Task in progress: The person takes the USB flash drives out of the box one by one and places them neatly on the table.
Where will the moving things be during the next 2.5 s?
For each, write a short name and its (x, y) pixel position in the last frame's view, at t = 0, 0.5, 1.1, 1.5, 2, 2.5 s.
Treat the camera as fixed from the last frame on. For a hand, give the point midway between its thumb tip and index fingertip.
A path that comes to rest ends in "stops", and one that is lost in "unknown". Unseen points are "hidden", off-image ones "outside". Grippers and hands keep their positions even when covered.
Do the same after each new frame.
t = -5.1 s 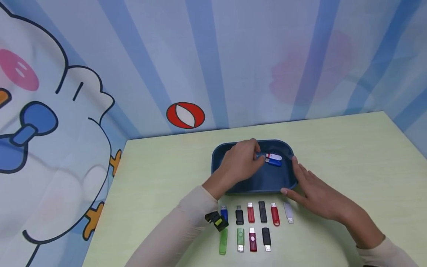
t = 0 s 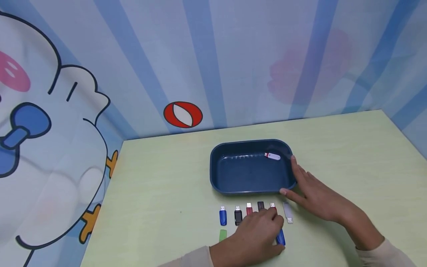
blue USB flash drive: (280, 236) (281, 242) stops
left hand: (278, 228) (279, 233) (278, 238) (277, 238) (280, 225) (274, 196)

